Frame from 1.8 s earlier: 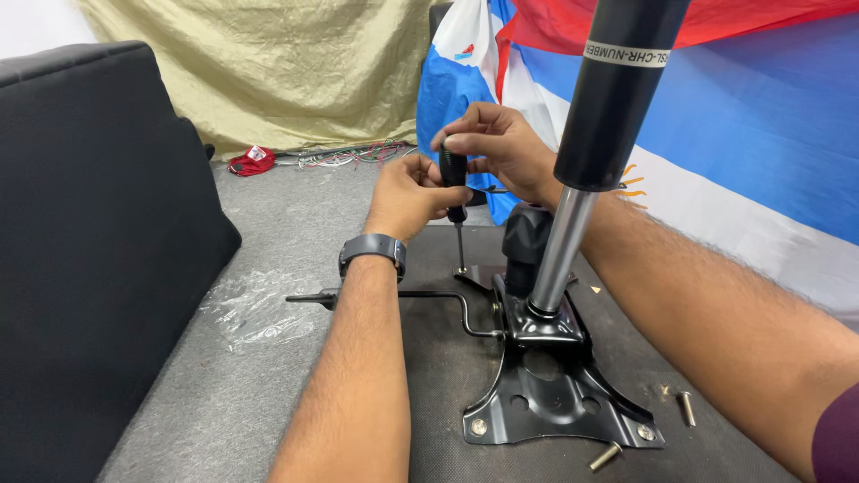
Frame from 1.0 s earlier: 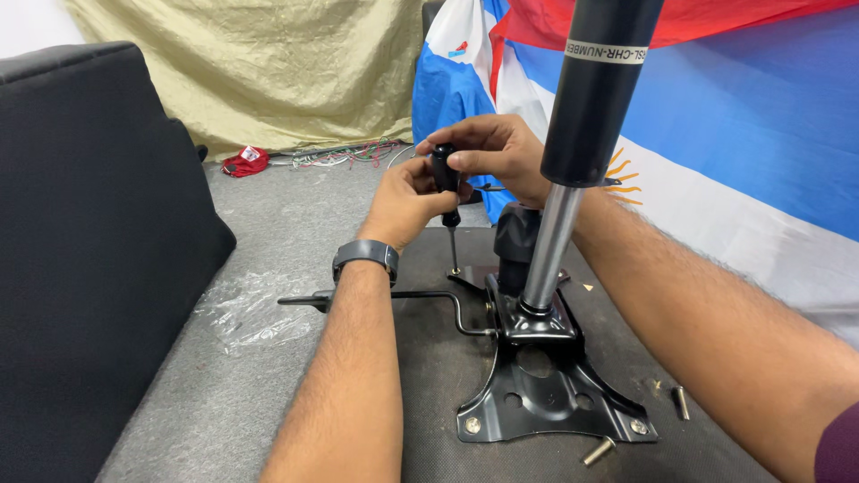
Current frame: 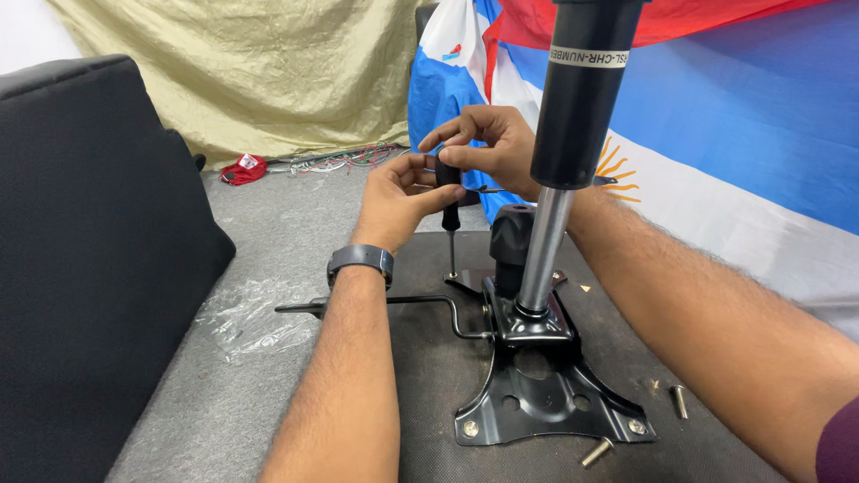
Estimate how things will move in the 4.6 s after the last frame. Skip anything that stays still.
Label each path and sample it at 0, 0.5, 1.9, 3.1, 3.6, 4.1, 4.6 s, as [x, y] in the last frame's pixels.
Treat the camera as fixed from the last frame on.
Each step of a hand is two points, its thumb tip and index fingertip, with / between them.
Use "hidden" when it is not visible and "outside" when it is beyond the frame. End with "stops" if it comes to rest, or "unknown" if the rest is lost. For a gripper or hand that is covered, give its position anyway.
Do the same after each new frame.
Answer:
left hand: [457, 193]/[446, 170] [467, 201]/[448, 179] [468, 184]/[449, 173] [479, 199]/[453, 177] [479, 200]/[456, 166] [468, 195]/[452, 158] [459, 192]/[448, 146]
right hand: [444, 155]/[459, 155] [432, 169]/[449, 159] [447, 169]/[463, 160] [439, 169]/[470, 159] [438, 169]/[469, 158] [440, 175]/[461, 164] [449, 174]/[462, 163]

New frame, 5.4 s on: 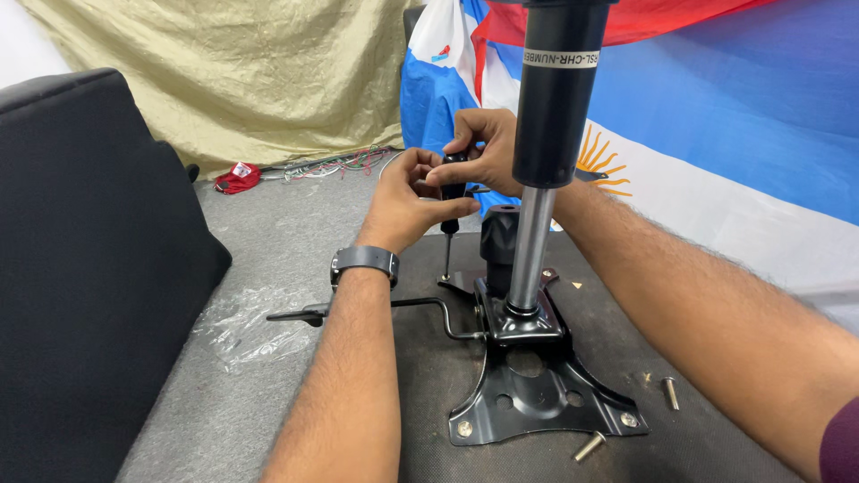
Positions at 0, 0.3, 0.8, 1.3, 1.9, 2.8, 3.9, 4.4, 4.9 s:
left hand: [470, 206]/[443, 173] [446, 203]/[418, 158] [460, 192]/[434, 174] [467, 194]/[444, 178] [461, 198]/[433, 172] [465, 201]/[443, 165] [462, 195]/[436, 161] [469, 206]/[437, 159] [464, 202]/[435, 150]
right hand: [431, 178]/[460, 161] [442, 172]/[438, 163] [435, 181]/[445, 163] [432, 179]/[461, 160] [435, 175]/[456, 165] [429, 180]/[461, 163] [432, 179]/[459, 160] [429, 178]/[457, 162] [424, 183]/[454, 165]

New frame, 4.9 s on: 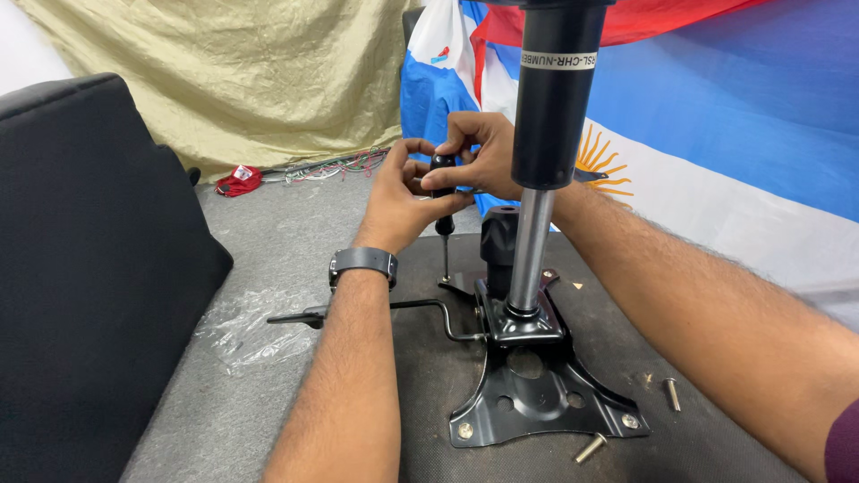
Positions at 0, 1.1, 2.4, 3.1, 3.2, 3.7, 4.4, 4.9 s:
left hand: [464, 202]/[434, 150] [465, 208]/[444, 175] [462, 206]/[441, 191] [456, 199]/[452, 184] [453, 196]/[455, 184] [453, 203]/[446, 179] [446, 199]/[435, 169] [451, 202]/[440, 174]
right hand: [424, 184]/[453, 166] [420, 184]/[452, 161] [426, 185]/[450, 166] [432, 173]/[446, 160] [438, 169]/[452, 157] [430, 171]/[448, 161] [437, 168]/[446, 161] [437, 178]/[447, 166]

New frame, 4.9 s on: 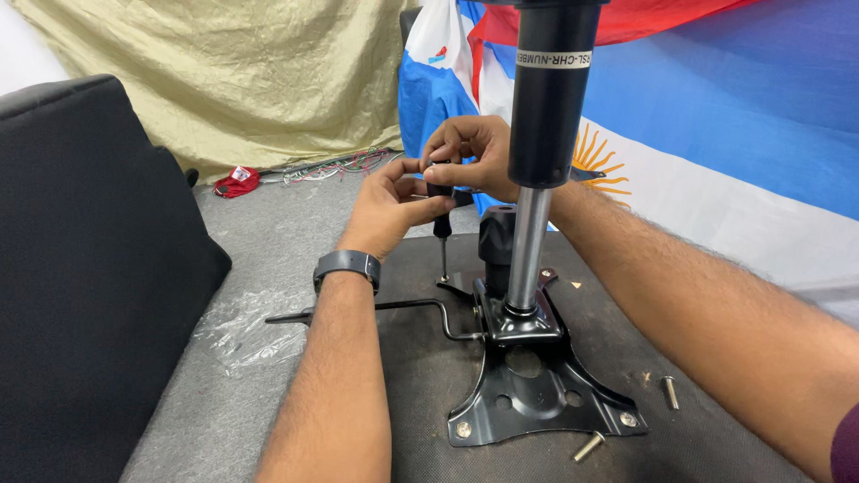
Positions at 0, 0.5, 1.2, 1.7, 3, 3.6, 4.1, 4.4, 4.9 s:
black-handled screwdriver: [442, 219] [443, 218] [437, 216] [438, 215] [438, 212] [435, 210] [583, 172] [701, 142] outside
left hand: [446, 201]/[436, 172] [461, 205]/[442, 179] [445, 205]/[431, 160] [445, 200]/[434, 170] [441, 196]/[416, 144] [444, 192]/[427, 142] [434, 170]/[433, 147] [487, 220]/[482, 215] outside
right hand: [432, 176]/[442, 165] [429, 179]/[449, 162] [431, 173]/[449, 159] [428, 169]/[442, 160] [443, 166]/[445, 152] [445, 179]/[445, 152] [514, 109]/[522, 94] [741, 26]/[721, 20] [836, 263]/[823, 232]

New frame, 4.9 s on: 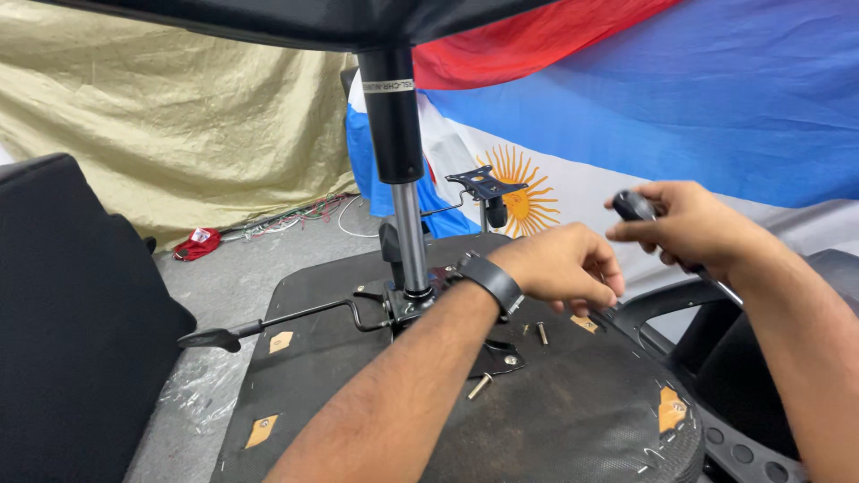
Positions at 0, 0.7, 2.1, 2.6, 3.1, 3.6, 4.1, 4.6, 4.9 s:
black-handled screwdriver: [682, 251] outside [573, 274] [692, 382] [773, 459] [718, 443] [720, 412] [788, 399] [804, 397]
black plastic armrest with lattice bracket: [718, 402] [753, 365] [631, 356] [640, 370] [658, 378] [665, 379] [663, 376] [674, 395] [673, 388]
silver bolt: hidden hidden hidden hidden [753, 427] [745, 418] [737, 410] [729, 402] [740, 399]
left hand: [617, 304]/[620, 297] [688, 291]/[702, 284] [527, 298]/[509, 267] [582, 310]/[549, 294] [721, 389]/[675, 388] [705, 396]/[683, 390] [670, 427]/[688, 399] [686, 461]/[700, 420] [684, 454]/[697, 410]
right hand: [613, 232]/[611, 211] [839, 317]/[851, 272] [545, 292]/[559, 291] [613, 328]/[599, 328] [729, 467]/[749, 468] [696, 442]/[695, 427] [682, 409]/[687, 402] [741, 416]/[728, 402] [757, 416]/[745, 396]

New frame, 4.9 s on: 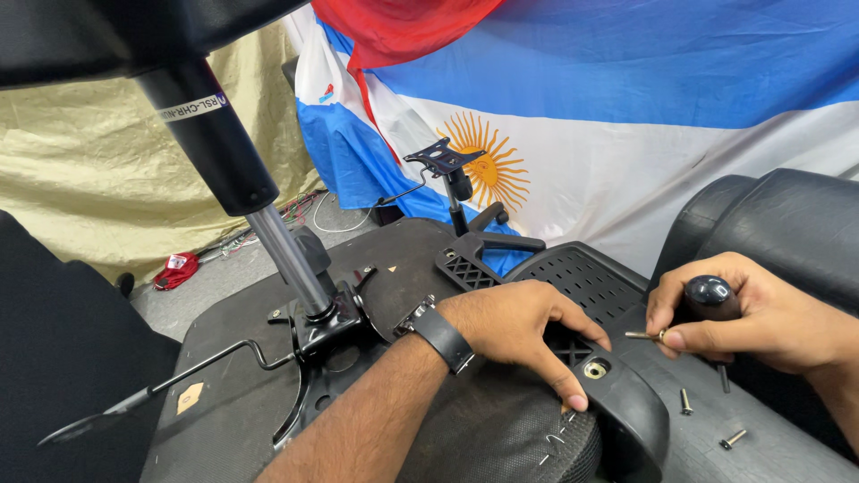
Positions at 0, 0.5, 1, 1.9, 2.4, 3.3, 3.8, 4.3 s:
black-handled screwdriver: [715, 317] [730, 330] [736, 333] [749, 341] [754, 346] [682, 349] [666, 358] [655, 355]
black plastic armrest with lattice bracket: [568, 343] [560, 354] [564, 353] [569, 361] [561, 352] [559, 353] [556, 351] [551, 350]
silver bolt: [644, 335] [676, 369] [687, 380] [708, 398] [712, 404] [603, 364] [583, 375] [578, 381]
left hand: [576, 411]/[604, 357] [557, 414]/[596, 369] [562, 415]/[596, 367] [570, 421]/[600, 372] [556, 406]/[595, 364] [555, 409]/[579, 354] [553, 406]/[573, 358] [558, 387]/[572, 352]
right hand: [674, 346]/[663, 327] [707, 374]/[695, 356] [717, 386]/[708, 377] [744, 401]/[732, 390] [752, 407]/[734, 395] [622, 354]/[611, 351] [593, 365]/[587, 365] [582, 371]/[575, 363]

